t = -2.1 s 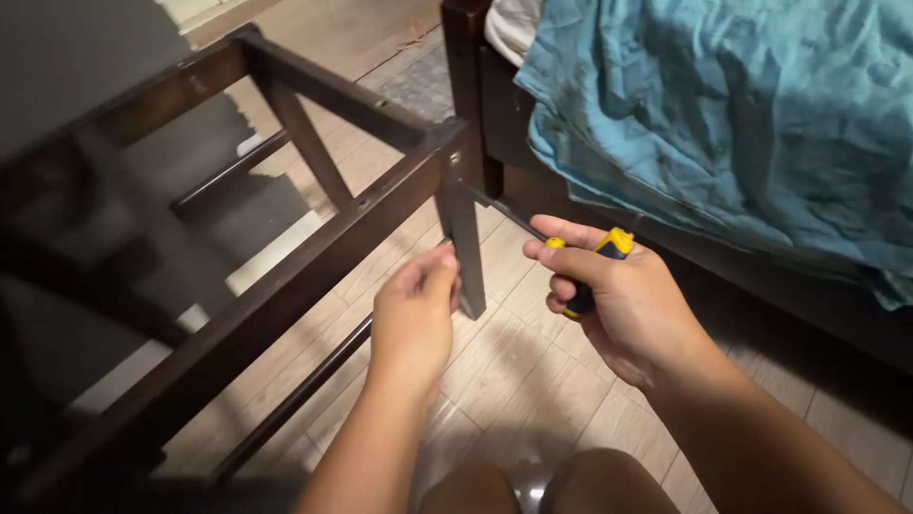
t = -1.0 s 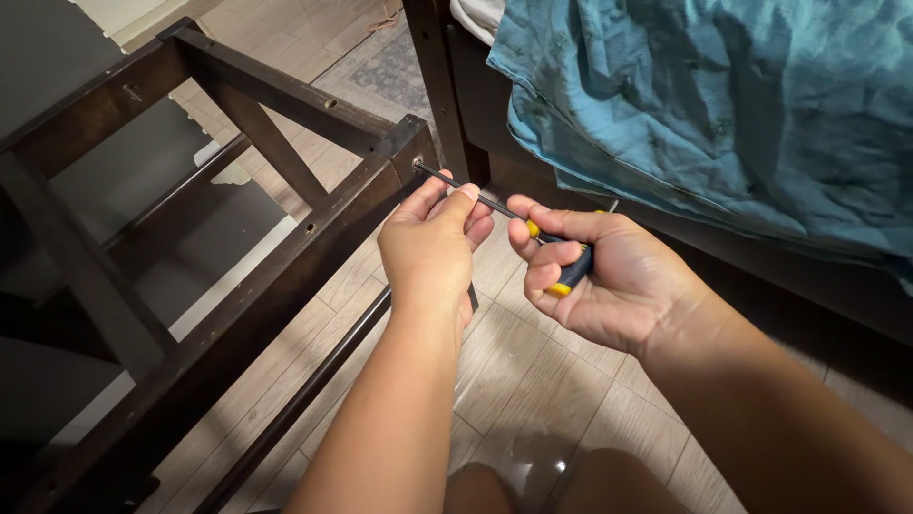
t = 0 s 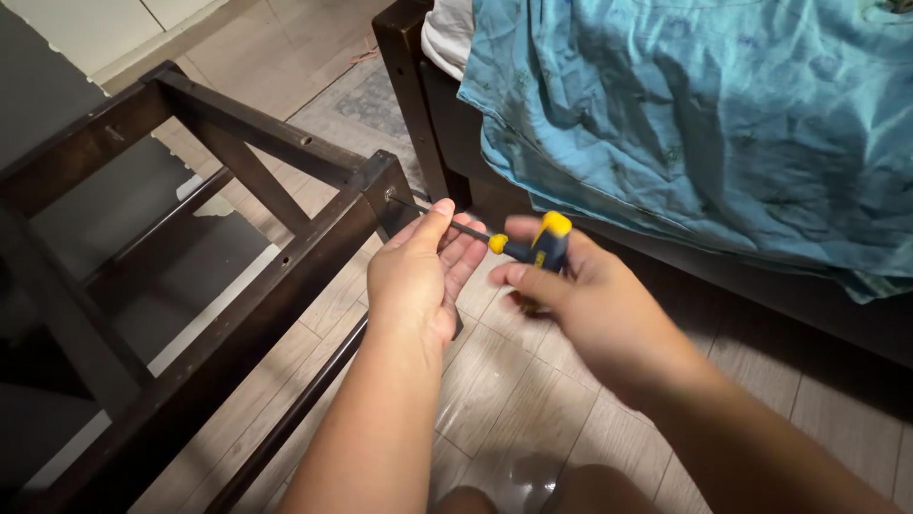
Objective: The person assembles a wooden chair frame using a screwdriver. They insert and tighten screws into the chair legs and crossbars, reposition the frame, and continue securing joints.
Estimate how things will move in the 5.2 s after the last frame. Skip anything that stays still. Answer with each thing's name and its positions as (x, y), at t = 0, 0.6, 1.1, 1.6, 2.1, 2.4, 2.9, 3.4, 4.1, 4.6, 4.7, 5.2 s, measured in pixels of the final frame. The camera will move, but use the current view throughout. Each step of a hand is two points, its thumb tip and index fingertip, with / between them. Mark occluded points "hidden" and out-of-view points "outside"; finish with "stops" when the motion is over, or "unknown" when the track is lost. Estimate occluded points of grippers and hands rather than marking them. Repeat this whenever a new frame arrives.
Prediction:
yellow and black T-handle hex key: (516, 251) (508, 247) (502, 262) (512, 252) (516, 254) (513, 264) (518, 264) (522, 250) (522, 263) (523, 273) (521, 271) (521, 259)
long brass-colored bolt: (391, 194) (381, 199) (381, 192) (390, 201) (393, 198) (394, 197) (408, 195) (412, 198) (401, 205) (408, 201) (405, 206) (406, 212)
left hand: (444, 205)/(452, 215) (436, 202)/(445, 208) (432, 206)/(439, 197) (435, 211)/(442, 201) (432, 219)/(444, 202) (426, 210)/(438, 202) (450, 224)/(445, 211) (448, 211)/(445, 207) (441, 222)/(444, 210) (442, 225)/(441, 216) (441, 223)/(441, 215) (437, 211)/(437, 210)
right hand: (519, 274)/(511, 239) (536, 285)/(520, 230) (580, 218)/(562, 259) (581, 240)/(528, 224) (585, 248)/(534, 300) (548, 252)/(525, 257) (603, 234)/(590, 224) (563, 240)/(544, 222) (569, 257)/(542, 288) (609, 249)/(571, 278) (597, 254)/(555, 297) (549, 267)/(557, 223)

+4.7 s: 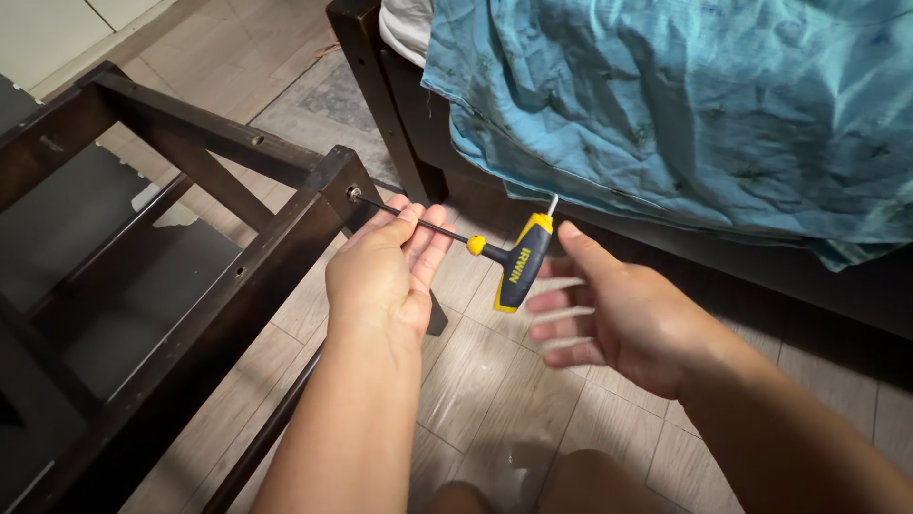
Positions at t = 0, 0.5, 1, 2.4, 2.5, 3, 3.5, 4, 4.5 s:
yellow and black T-handle hex key: (495, 253) (493, 241) (497, 235) (508, 237) (510, 238) (503, 222) (493, 256) (495, 251) (500, 244)
left hand: (409, 211)/(409, 202) (402, 198)/(404, 198) (428, 206)/(423, 203) (421, 211)/(418, 198) (418, 211)/(419, 196) (400, 202)/(409, 187) (416, 201)/(425, 207) (400, 213)/(422, 199) (398, 201)/(411, 207)
right hand: (570, 229)/(532, 276) (520, 246)/(527, 200) (567, 242)/(571, 180) (601, 254)/(597, 234) (604, 236)/(587, 236) (540, 247)/(512, 252) (567, 257)/(584, 199) (593, 226)/(569, 264) (563, 238)/(525, 239)

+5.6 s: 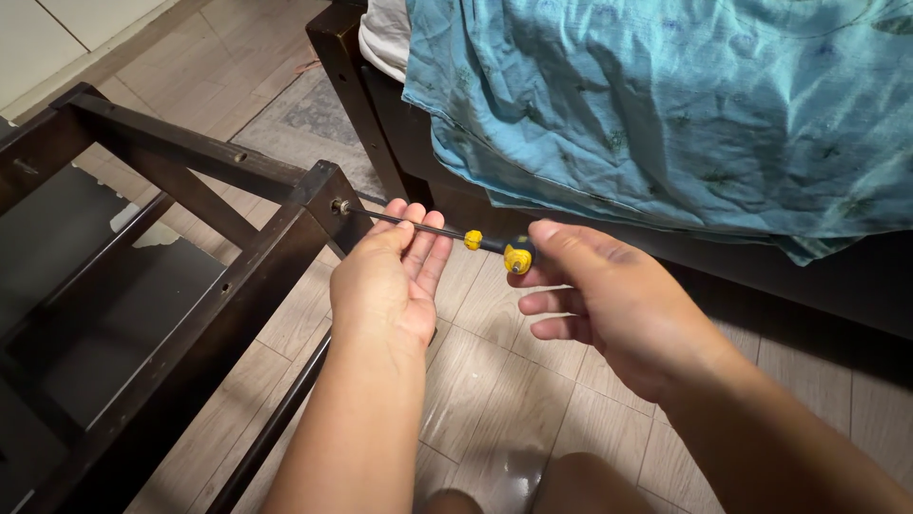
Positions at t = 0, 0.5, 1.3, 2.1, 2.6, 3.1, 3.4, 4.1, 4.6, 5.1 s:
left hand: (403, 224)/(404, 206) (411, 223)/(404, 223) (400, 231)/(397, 209) (405, 229)/(410, 227) (421, 213)/(424, 235) (396, 216)/(403, 214) (394, 222)/(404, 208) (423, 224)/(423, 224) (413, 232)/(416, 214) (428, 210)/(432, 226)
right hand: (552, 232)/(531, 254) (539, 273)/(526, 217) (537, 263)/(531, 237) (570, 232)/(537, 270) (512, 295)/(508, 233) (580, 238)/(559, 261) (533, 253)/(512, 249) (576, 221)/(556, 247) (578, 225)/(552, 257) (526, 276)/(520, 225)

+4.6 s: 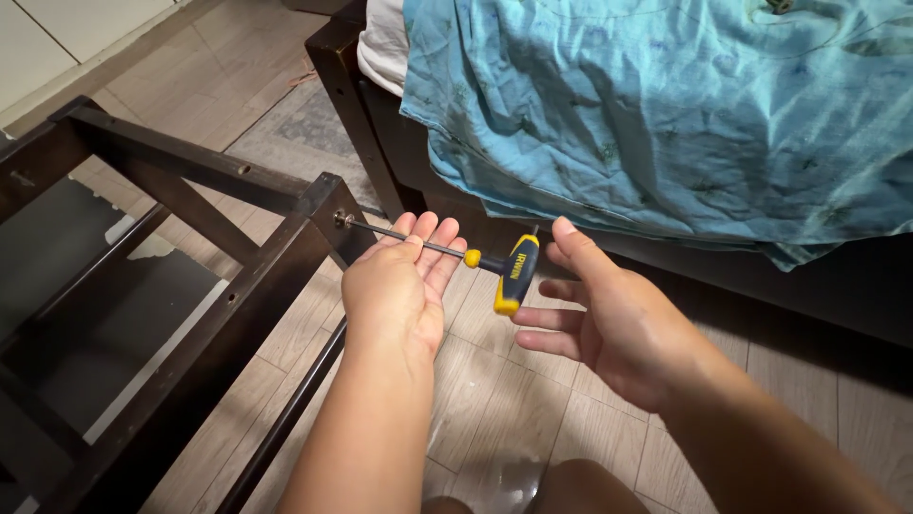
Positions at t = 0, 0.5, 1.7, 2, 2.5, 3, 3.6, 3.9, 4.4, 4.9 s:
left hand: (411, 235)/(413, 218) (426, 213)/(430, 229) (418, 221)/(417, 220) (415, 223)/(407, 218) (404, 232)/(407, 217) (422, 216)/(424, 226) (416, 232)/(420, 221) (416, 236)/(420, 223) (429, 223)/(429, 228) (426, 233)/(422, 222)
right hand: (573, 229)/(547, 260) (523, 278)/(517, 229) (555, 210)/(505, 230) (576, 226)/(550, 254) (532, 252)/(520, 227) (527, 301)/(511, 250) (549, 231)/(508, 278) (553, 240)/(507, 295) (508, 291)/(500, 247) (574, 231)/(550, 254)

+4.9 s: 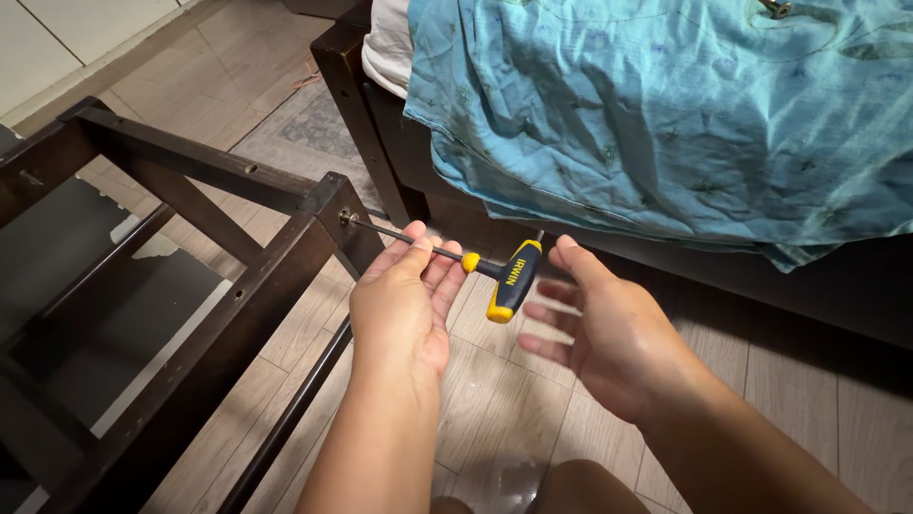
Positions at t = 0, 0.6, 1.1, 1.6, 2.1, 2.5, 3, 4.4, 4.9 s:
yellow and black T-handle hex key: (488, 268) (493, 263) (484, 282) (484, 272) (489, 275) (487, 270) (492, 252) (552, 182) outside
long brass-colored bolt: (348, 217) (351, 221) (349, 223) (341, 228) (348, 228) (339, 232) (347, 240) (495, 177) (716, 17)
left hand: (424, 239)/(421, 227) (414, 241)/(418, 227) (406, 239)/(402, 233) (357, 225)/(369, 231) (311, 293)/(322, 283) (227, 263)/(274, 223) (355, 304)/(363, 300) (495, 206)/(498, 198) (724, 29)/(701, 49)
right hand: (570, 237)/(547, 260) (500, 284)/(482, 280) (559, 253)/(522, 275) (484, 284)/(473, 261) (485, 287)/(475, 262) (489, 287)/(476, 259) (490, 263)/(497, 242) (564, 213)/(550, 172) (822, 46)/outside

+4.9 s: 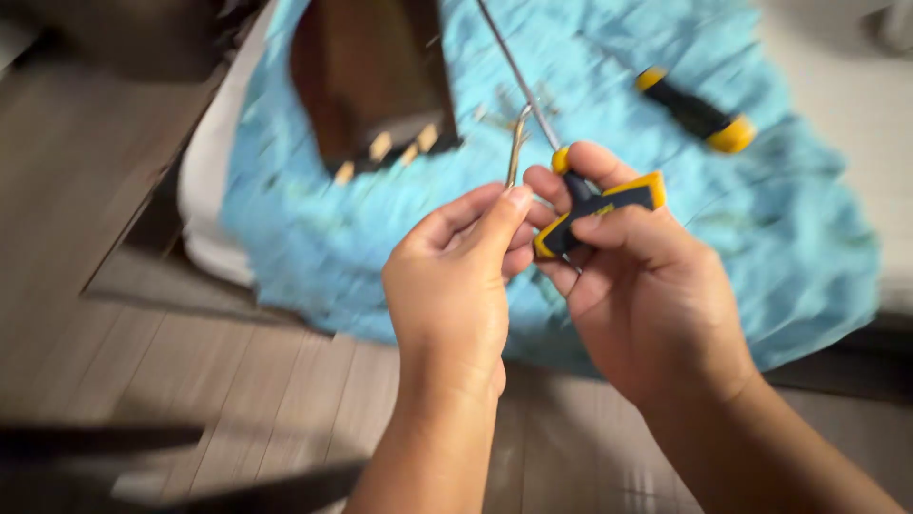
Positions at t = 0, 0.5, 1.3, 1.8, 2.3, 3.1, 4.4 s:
yellow and black T-handle hex key: (573, 184) (677, 118) (702, 142) (672, 133) (602, 144) (418, 211) (418, 211)
dark wooden chair frame: (135, 464) (135, 464) (135, 464) (135, 464) (135, 464) (135, 464) outside
long brass-colored bolt: (515, 153) (566, 151) (583, 165) (583, 165) (583, 165) hidden hidden
left hand: (516, 195)/(506, 195) (566, 157)/(550, 152) (625, 218)/(600, 193) (585, 166)/(576, 161) (548, 205)/(542, 155) outside/(190, 506) outside
right hand: (599, 219)/(575, 155) (670, 171)/(658, 123) (707, 178)/(712, 146) (692, 150)/(676, 137) (606, 160)/(643, 124) (210, 442)/(193, 388) outside/(133, 460)

